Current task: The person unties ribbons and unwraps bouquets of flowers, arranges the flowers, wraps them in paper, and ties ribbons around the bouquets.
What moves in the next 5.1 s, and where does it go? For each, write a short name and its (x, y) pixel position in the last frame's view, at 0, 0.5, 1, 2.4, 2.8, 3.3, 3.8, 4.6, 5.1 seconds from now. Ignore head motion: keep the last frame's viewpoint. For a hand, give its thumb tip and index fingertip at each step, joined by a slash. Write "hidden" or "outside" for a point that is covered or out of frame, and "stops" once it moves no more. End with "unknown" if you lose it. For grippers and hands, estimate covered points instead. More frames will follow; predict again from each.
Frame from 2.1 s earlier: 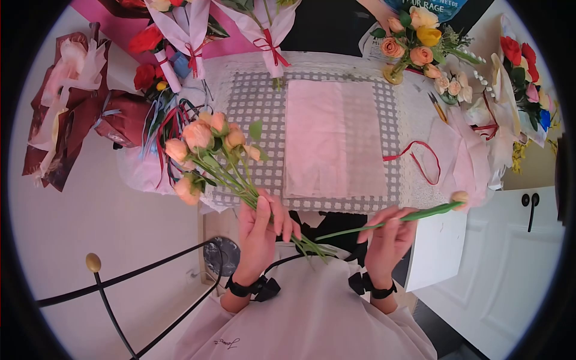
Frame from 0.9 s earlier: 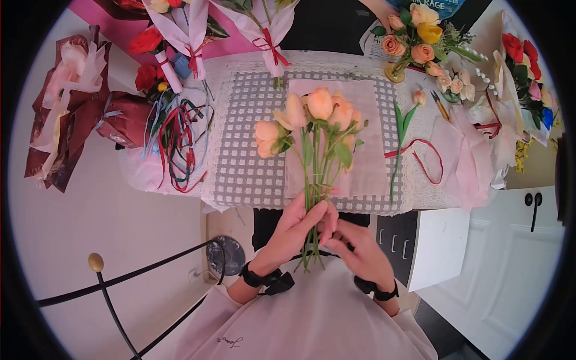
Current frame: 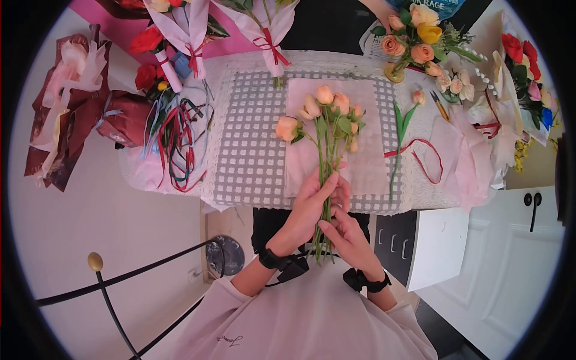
bunch of peach roses and tulips: (328, 151) (331, 152) (331, 152) (336, 145) (339, 143) hidden hidden hidden hidden
peach rose spray with bud: hidden hidden hidden (348, 145) (352, 145) (353, 144) (387, 135) (402, 142) (407, 147)
left hand: (335, 173)/(346, 165) (327, 179)/(334, 173) (327, 182)/(325, 180) (323, 159)/(322, 153) (322, 157)/(320, 150) (322, 160)/(321, 150) (327, 164)/(320, 159) (324, 149)/(319, 140) (316, 140)/(318, 133)
right hand: (320, 224)/(321, 222) (327, 218)/(323, 215) (324, 223)/(321, 218) (340, 210)/(337, 203) (343, 208)/(341, 200) (343, 207)/(342, 200) (359, 204)/(359, 197) (377, 199)/(376, 197) (387, 200)/(384, 195)

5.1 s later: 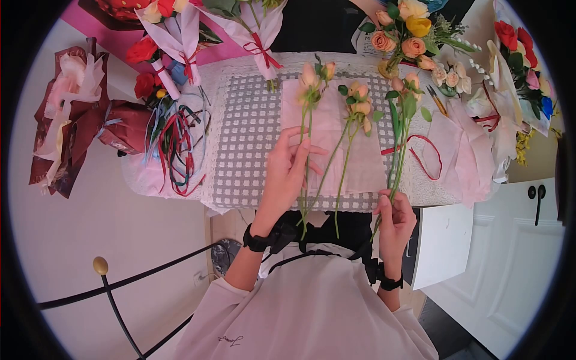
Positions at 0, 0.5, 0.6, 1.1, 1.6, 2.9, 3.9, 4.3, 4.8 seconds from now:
peach rose spray with bud: (402, 144) (398, 144) (398, 144) (395, 144) (394, 145) (396, 144) (385, 145) (377, 147) (400, 147)
peach rose stem with open bloom: (302, 130) (309, 127) (309, 125) (314, 134) (311, 132) (250, 138) (234, 123) (237, 133) (237, 133)
left hand: (308, 141)/(310, 134) (309, 136)/(308, 125) (312, 134)/(314, 122) (317, 149)/(308, 140) (316, 150)/(307, 150) (251, 159)/(263, 138) (236, 129)/(233, 128) (243, 138)/(234, 127) (347, 164)/(339, 160)
right hand: (384, 198)/(380, 193) (381, 200)/(379, 195) (380, 201)/(378, 195) (376, 202)/(374, 197) (375, 202)/(373, 196) (374, 205)/(372, 199) (370, 202)/(369, 195) (369, 203)/(370, 193) (389, 203)/(388, 190)

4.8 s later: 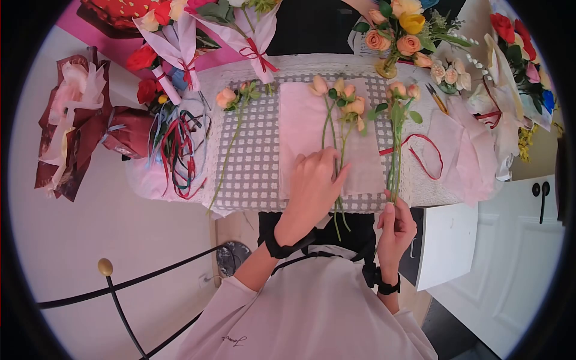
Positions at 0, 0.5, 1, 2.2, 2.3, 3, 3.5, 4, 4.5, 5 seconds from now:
peach rose spray with bud: (398, 147) (405, 149) (415, 147) (389, 127) (391, 132) (394, 133) (383, 139) stops
peach rose spray with several blooms: (343, 148) (345, 137) (306, 116) (265, 149) (268, 151) (268, 148) (262, 151) (252, 156) stops
left hand: (345, 165)/(336, 161) (341, 152)/(338, 153) (304, 135)/(307, 132) (273, 175)/(269, 168) (276, 175)/(273, 168) (272, 171)/(270, 166) (267, 165)/(262, 158) (309, 185)/(302, 187) (319, 179)/(311, 177) (314, 179)/(316, 162)
right hand: (388, 204)/(386, 191) (391, 206)/(391, 192) (395, 204)/(396, 193) (379, 189)/(378, 176) (387, 191)/(387, 180) (398, 179)/(401, 174) (377, 195)/(381, 189) (342, 209)/(350, 203) (336, 214)/(343, 207) (322, 218)/(323, 211)

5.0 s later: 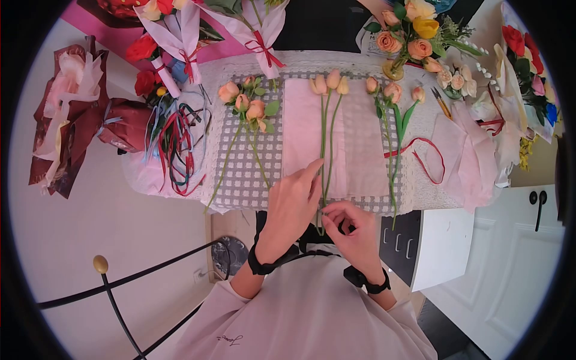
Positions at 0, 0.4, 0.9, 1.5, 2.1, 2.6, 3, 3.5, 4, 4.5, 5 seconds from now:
peach rose spray with bud: (390, 142) (390, 142) (390, 142) (390, 142) (390, 142) (390, 142) (390, 142) (389, 141) (391, 140) (357, 136) (355, 141)
three leafless peach tulips: (327, 148) (325, 148) (326, 147) (331, 146) (342, 147) stops
left hand: (318, 180)/(320, 163) (323, 183)/(325, 165) (322, 185)/(322, 170) (328, 190)/(329, 174) (345, 192)/(343, 175) (342, 191)/(341, 167) (347, 188)/(351, 169) (344, 180)/(348, 165) stops
right hand: (325, 220)/(327, 213) (338, 213)/(343, 214) (327, 220)/(334, 215) (348, 223)/(350, 203) (355, 230)/(354, 205) (353, 229)/(350, 205) (401, 208)/(405, 202) (392, 200)/(398, 206) (396, 201)/(395, 193) (376, 207)/(378, 199) (359, 203)/(362, 196)

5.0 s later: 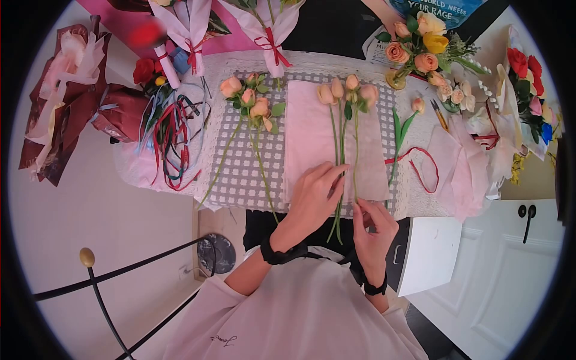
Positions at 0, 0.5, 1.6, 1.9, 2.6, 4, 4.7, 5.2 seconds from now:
peach tulip with long green leaves: (398, 142) (398, 142) (398, 142) (398, 142) (398, 142) (351, 145) (348, 140) (344, 141)
peach rose spray with bud: (356, 146) (351, 144) (344, 141) stops
left hand: (341, 181)/(346, 167) (342, 180)/(344, 169) (343, 178)/(347, 155) (343, 178)/(348, 155) (347, 180)/(350, 157) (345, 179)/(348, 159) (344, 180)/(348, 150) (340, 179)/(350, 157)
right hand: (356, 207)/(359, 201) (350, 209)/(352, 202) (350, 208)/(350, 196) (351, 208)/(352, 199) (399, 196)/(402, 194) (358, 203)/(363, 200) (352, 199)/(354, 180) (349, 198)/(348, 177)

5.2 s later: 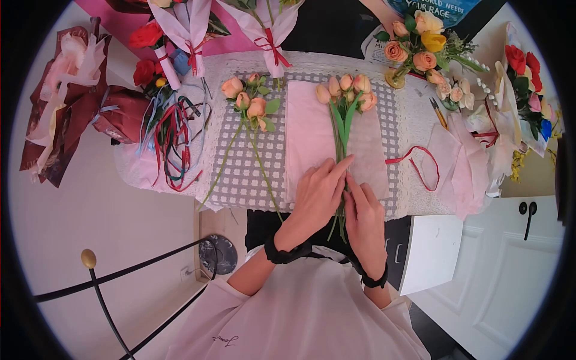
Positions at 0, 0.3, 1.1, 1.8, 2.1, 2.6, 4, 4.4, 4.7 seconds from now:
peach rose spray with several blooms: (256, 154) (256, 154) (256, 154) (256, 154) (254, 156) (260, 148) (342, 140) (345, 135) (336, 136)
left hand: (340, 177)/(350, 156) (342, 176)/(350, 156) (345, 174)/(352, 155) (300, 190)/(292, 186) (271, 190)/(260, 201) (274, 189)/(265, 196) (222, 178)/(215, 176) (218, 176)/(214, 178) (229, 178)/(224, 180)
right hand: (350, 196)/(349, 176) (351, 196)/(351, 178) (362, 201)/(361, 195) (359, 207)/(360, 205) (360, 207)/(361, 204) (361, 207)/(362, 204) (353, 204)/(347, 196) (355, 202)/(354, 187) (352, 194)/(352, 173)

